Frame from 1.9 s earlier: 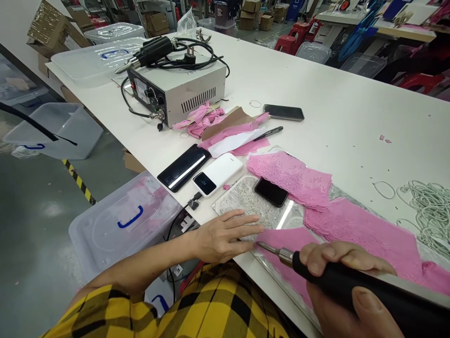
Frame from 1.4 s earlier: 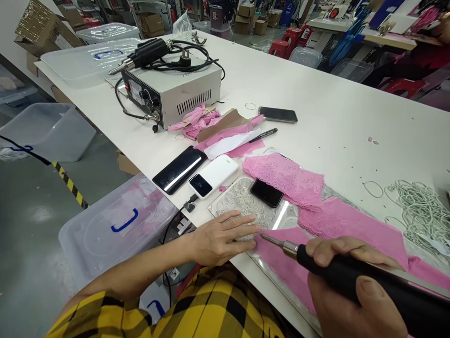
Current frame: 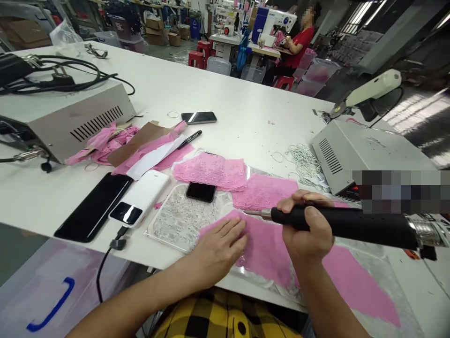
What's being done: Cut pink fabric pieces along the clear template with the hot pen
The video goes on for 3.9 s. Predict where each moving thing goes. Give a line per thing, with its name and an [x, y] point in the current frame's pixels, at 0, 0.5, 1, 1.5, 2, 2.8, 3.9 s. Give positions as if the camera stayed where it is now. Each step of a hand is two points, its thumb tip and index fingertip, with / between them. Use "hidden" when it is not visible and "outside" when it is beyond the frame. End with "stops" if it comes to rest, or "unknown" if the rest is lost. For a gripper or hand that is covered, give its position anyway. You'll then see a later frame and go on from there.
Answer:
black hot pen with metal tip: [337, 223] [402, 235] [319, 221] [308, 218] [334, 222] [417, 256] [422, 257]
left hand: [235, 246]/[248, 237] [244, 249]/[251, 235] [246, 254]/[251, 237] [247, 252]/[251, 237] [246, 253]/[251, 236] [292, 288]/[294, 261] [291, 287]/[293, 261]
right hand: [305, 209]/[306, 202] [359, 215]/[357, 207] [291, 210]/[291, 202] [279, 207]/[279, 200] [295, 206]/[298, 200] [368, 238]/[366, 228] [370, 237]/[368, 232]

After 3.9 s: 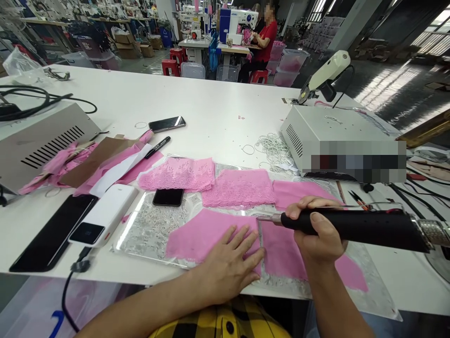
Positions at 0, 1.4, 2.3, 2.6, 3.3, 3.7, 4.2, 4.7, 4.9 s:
black hot pen with metal tip: [352, 225] [361, 241] [368, 262] [345, 250] [311, 225] [287, 219] [272, 218] [264, 213] [262, 212]
left hand: [262, 277]/[264, 251] [250, 299]/[256, 277] [251, 299]/[256, 280] [241, 287]/[243, 266] [185, 252]/[194, 237] [179, 255]/[188, 240] [171, 260]/[179, 244] [160, 268]/[170, 252] [159, 269]/[171, 254]
right hand: [312, 215]/[311, 210] [321, 231]/[317, 224] [327, 251]/[323, 243] [326, 240]/[322, 232] [288, 218]/[290, 213] [266, 212]/[267, 206] [258, 212]/[259, 207] [248, 208]/[250, 202] [246, 207]/[247, 201]

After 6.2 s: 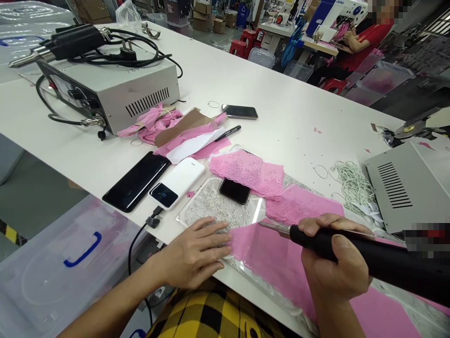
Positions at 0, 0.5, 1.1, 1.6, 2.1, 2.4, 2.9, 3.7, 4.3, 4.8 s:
black hot pen with metal tip: [366, 255] [350, 260] [335, 260] [315, 257] [319, 267] [320, 272] outside outside outside outside
left hand: [221, 261]/[235, 251] [221, 265]/[233, 255] [216, 271]/[227, 262] [216, 272]/[226, 264] [215, 274]/[227, 267] [215, 274]/[229, 267] [259, 271]/[278, 275] [350, 324]/[352, 308] [352, 324]/[351, 310] outside/[358, 313]
right hand: [332, 238]/[336, 232] [325, 243]/[325, 236] [314, 246]/[313, 239] [296, 245]/[295, 237] [297, 254]/[297, 248] [291, 252]/[294, 248] outside outside outside outside

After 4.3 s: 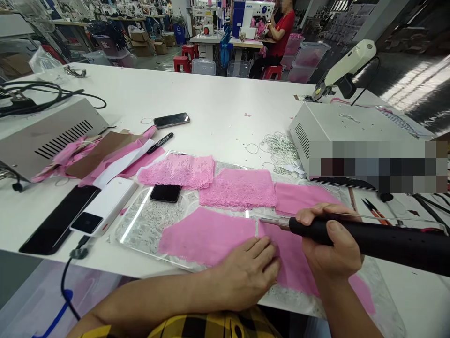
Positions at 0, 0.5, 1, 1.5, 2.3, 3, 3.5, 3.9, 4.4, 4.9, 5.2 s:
black hot pen with metal tip: [366, 238] [372, 241] [367, 246] [370, 260] outside outside outside outside outside [437, 279] [426, 272]
left hand: [276, 276]/[277, 264] [284, 286]/[280, 263] [286, 308]/[274, 287] [285, 313]/[273, 292] [270, 261]/[276, 245] [272, 263]/[275, 243] [273, 263]/[275, 243] [273, 265]/[274, 243] stops
right hand: [325, 224]/[327, 214] [330, 225]/[331, 218] [332, 235]/[330, 228] [344, 248]/[337, 239] outside outside outside outside [415, 268]/[419, 261] [394, 258]/[396, 250] [375, 248]/[379, 243]

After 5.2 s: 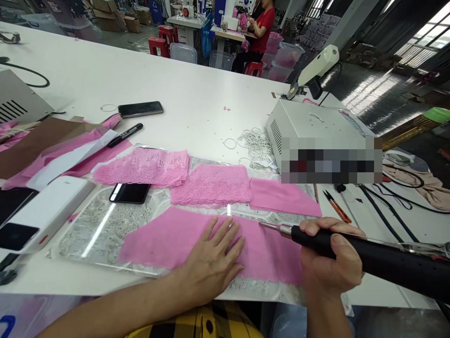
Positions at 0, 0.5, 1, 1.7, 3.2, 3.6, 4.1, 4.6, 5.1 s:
black hot pen with metal tip: [366, 256] outside [448, 306] outside outside outside outside outside outside
right hand: [329, 238]/[332, 233] [438, 295]/[436, 285] [400, 274]/[402, 268] [436, 301]/[436, 292] outside outside outside outside outside

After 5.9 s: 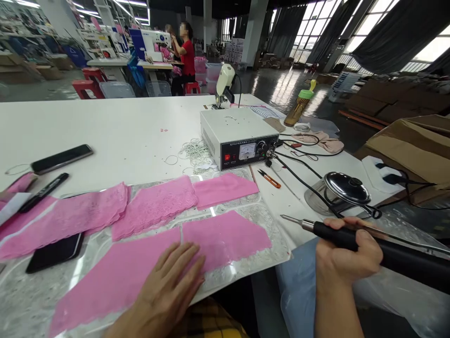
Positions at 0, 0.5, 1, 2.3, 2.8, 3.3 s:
black hot pen with metal tip: [380, 253] [381, 269] [374, 262] hidden hidden hidden
pink lace fabric piece: [224, 238] [224, 238] [224, 238] [228, 240] [225, 237] [151, 272]
left hand: [194, 273]/[206, 258] [248, 300]/[256, 270] [241, 293]/[254, 267] [273, 277]/[263, 269] [264, 232]/[256, 237] [96, 283]/[97, 288]
right hand: [358, 236]/[361, 229] [351, 252]/[349, 246] [343, 246]/[343, 239] unknown

